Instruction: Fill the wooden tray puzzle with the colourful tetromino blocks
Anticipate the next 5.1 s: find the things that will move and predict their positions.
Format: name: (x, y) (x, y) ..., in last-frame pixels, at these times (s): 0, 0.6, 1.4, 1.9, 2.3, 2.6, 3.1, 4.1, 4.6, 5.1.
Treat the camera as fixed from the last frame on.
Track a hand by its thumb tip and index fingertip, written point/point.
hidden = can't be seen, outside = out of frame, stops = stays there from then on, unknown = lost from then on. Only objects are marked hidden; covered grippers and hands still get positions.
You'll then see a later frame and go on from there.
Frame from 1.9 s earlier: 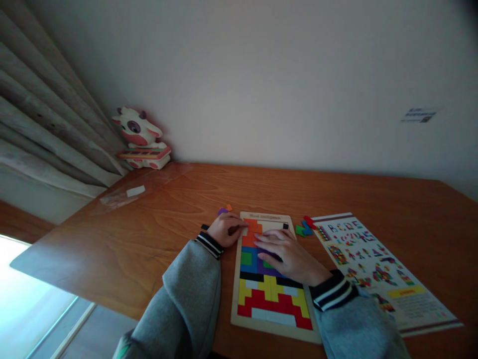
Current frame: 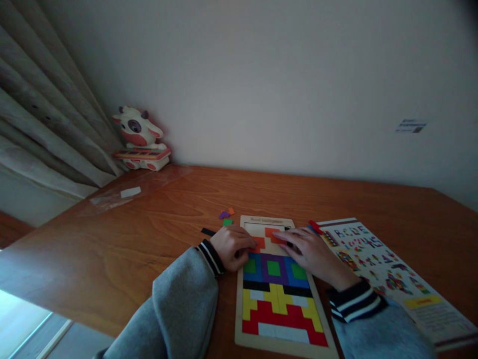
orange block: (273, 235) (277, 239) (279, 237) (281, 243) (281, 245) (275, 243) (276, 244) (285, 246) (291, 250) (291, 250)
right hand: (282, 244)/(274, 235) (291, 244)/(271, 231) (281, 245)/(270, 231) (283, 251)/(271, 237) (281, 250)/(270, 238) (275, 251)/(266, 243) (283, 256)/(265, 251) (283, 243)/(274, 239) (287, 240)/(281, 230) (288, 235)/(287, 230)

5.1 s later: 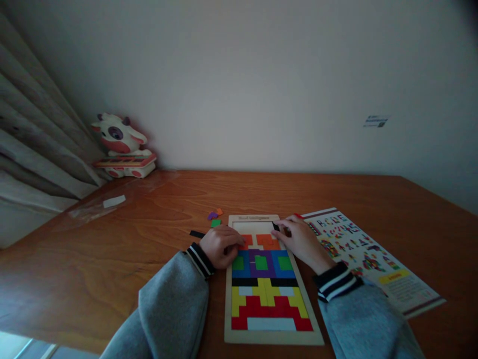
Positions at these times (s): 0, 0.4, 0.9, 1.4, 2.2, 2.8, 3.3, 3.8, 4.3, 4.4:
black bar block: (276, 227) (277, 228) (271, 227) (272, 220) (268, 223) (259, 244) (262, 248) stops
left hand: (235, 248)/(245, 248) (252, 255)/(264, 250) (265, 266)/(272, 252) (268, 269)/(275, 252) (249, 260)/(262, 251) (247, 246)/(252, 244) (249, 251)/(256, 244) (248, 249)/(255, 245) (248, 251)/(255, 249) (248, 251)/(255, 250)
right hand: (274, 230)/(273, 225) (276, 231)/(268, 222) (273, 230)/(265, 225) (277, 223)/(271, 212) (271, 227)/(267, 223) (260, 243)/(257, 243) (265, 237)/(262, 232) (265, 240)/(262, 234) (266, 239)/(263, 235) (268, 237)/(265, 235)

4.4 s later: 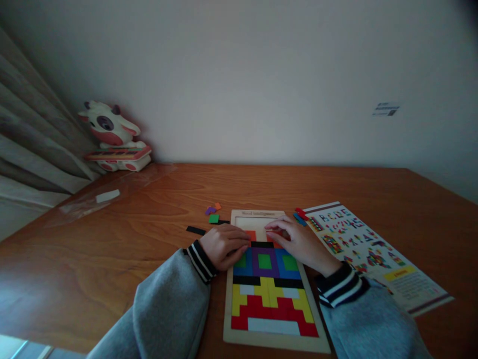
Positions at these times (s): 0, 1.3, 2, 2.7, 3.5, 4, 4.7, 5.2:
small orange block: (217, 205) (217, 205) hidden hidden hidden (222, 217) stops
green square block: (214, 218) (214, 218) (214, 218) (212, 221) (211, 223) (211, 221) (208, 225) (207, 226)
left hand: (246, 249)/(254, 247) (242, 238)/(251, 234) (224, 218)/(229, 209) (223, 219)/(227, 215) (223, 224)/(222, 211) (217, 225)/(218, 216) (220, 225)/(224, 216) (221, 226)/(224, 217)
right hand: (268, 233)/(265, 231) (270, 230)/(268, 233) (293, 215)/(291, 207) (291, 218)/(287, 215) (294, 217)/(288, 211) (299, 222)/(301, 217) (296, 225)/(298, 217) (299, 223)/(299, 216)

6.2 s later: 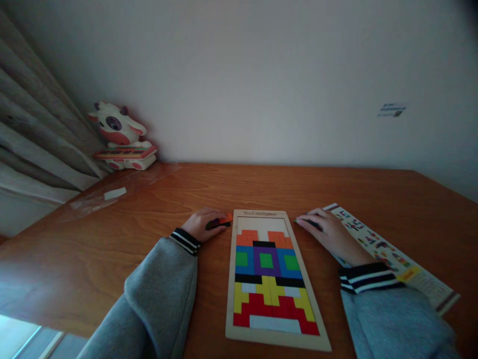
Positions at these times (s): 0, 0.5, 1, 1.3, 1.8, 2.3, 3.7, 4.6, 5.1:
green square block: (288, 222) (278, 213) (261, 227) (261, 229) (262, 236) stops
blue L-shaped block: (307, 220) (309, 220) (312, 220) (312, 220) (312, 220) (312, 220) (318, 218) (310, 215) (296, 213)
red zigzag block: (306, 222) (306, 222) (306, 222) (306, 222) (306, 222) (306, 222) hidden (304, 220) (289, 218)
left hand: (225, 227)/(227, 218) (227, 228)/(229, 220) (224, 228)/(227, 216) (211, 230)/(211, 216) (210, 225)/(211, 218) (210, 225)/(213, 219) (224, 231)/(228, 219) (225, 232)/(228, 230) (233, 230)/(237, 224)
right hand: (300, 222)/(297, 220) (281, 215)/(278, 205) (263, 224)/(259, 223) (264, 225)/(260, 225) (264, 226)/(263, 231) (269, 234)/(254, 229) (312, 218)/(312, 218) (304, 216)/(303, 214) (292, 216)/(290, 210)

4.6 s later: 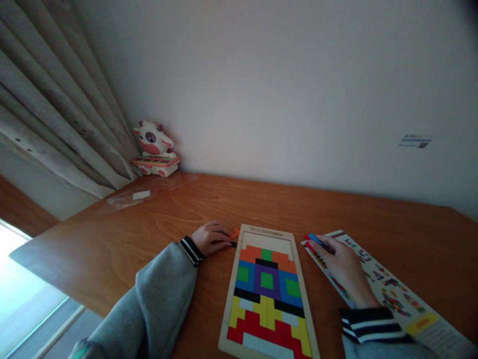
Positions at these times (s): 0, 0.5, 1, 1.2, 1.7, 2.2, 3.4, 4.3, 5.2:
blue L-shaped block: (318, 240) (302, 236) (277, 240) (272, 244) (291, 237) (290, 237) (289, 235) (285, 236) (283, 237)
red zigzag block: (310, 244) (293, 239) (265, 243) (259, 244) (232, 211) (228, 216) (226, 221) (233, 223) (230, 225)
left hand: (230, 244)/(233, 242) (238, 243)/(242, 238) (263, 255)/(264, 240) (262, 250)/(263, 246) (233, 217)/(233, 210) (229, 219)/(227, 216) (225, 224)/(226, 221) (232, 226)/(233, 221) (235, 238)/(236, 234)
right hand: (312, 240)/(311, 239) (297, 239)/(296, 232) (274, 245)/(271, 243) (270, 246)/(266, 245) (287, 241)/(288, 232) (288, 242)/(288, 233) (291, 241)/(293, 235) (289, 241)/(291, 233) (289, 242)/(289, 237)

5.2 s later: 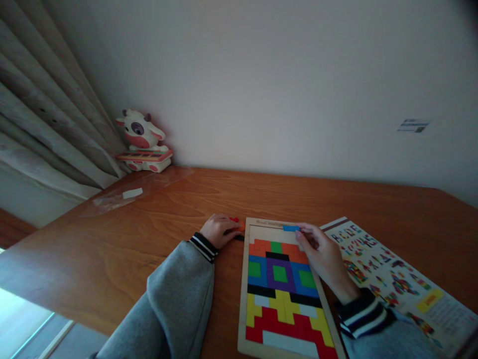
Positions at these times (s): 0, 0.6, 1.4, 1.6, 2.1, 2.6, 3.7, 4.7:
blue L-shaped block: (291, 228) (296, 230) (292, 232) (292, 232) (292, 232) (298, 232) (299, 240) (299, 240)
black bar block: (238, 237) (233, 236) (227, 241) stops
left hand: (241, 232)/(241, 229) (236, 231)/(239, 224) (234, 248)/(237, 224) (225, 248)/(228, 224) (219, 232)/(222, 225) (229, 246)/(230, 235) (228, 242)/(231, 239) (224, 243)/(227, 237)
right hand: (298, 232)/(296, 227) (302, 232)/(300, 226) (298, 233)/(297, 229) (298, 234)/(297, 229) (297, 234)/(297, 230) (304, 231)/(302, 230) (304, 236)/(302, 238) (304, 237)/(302, 238)

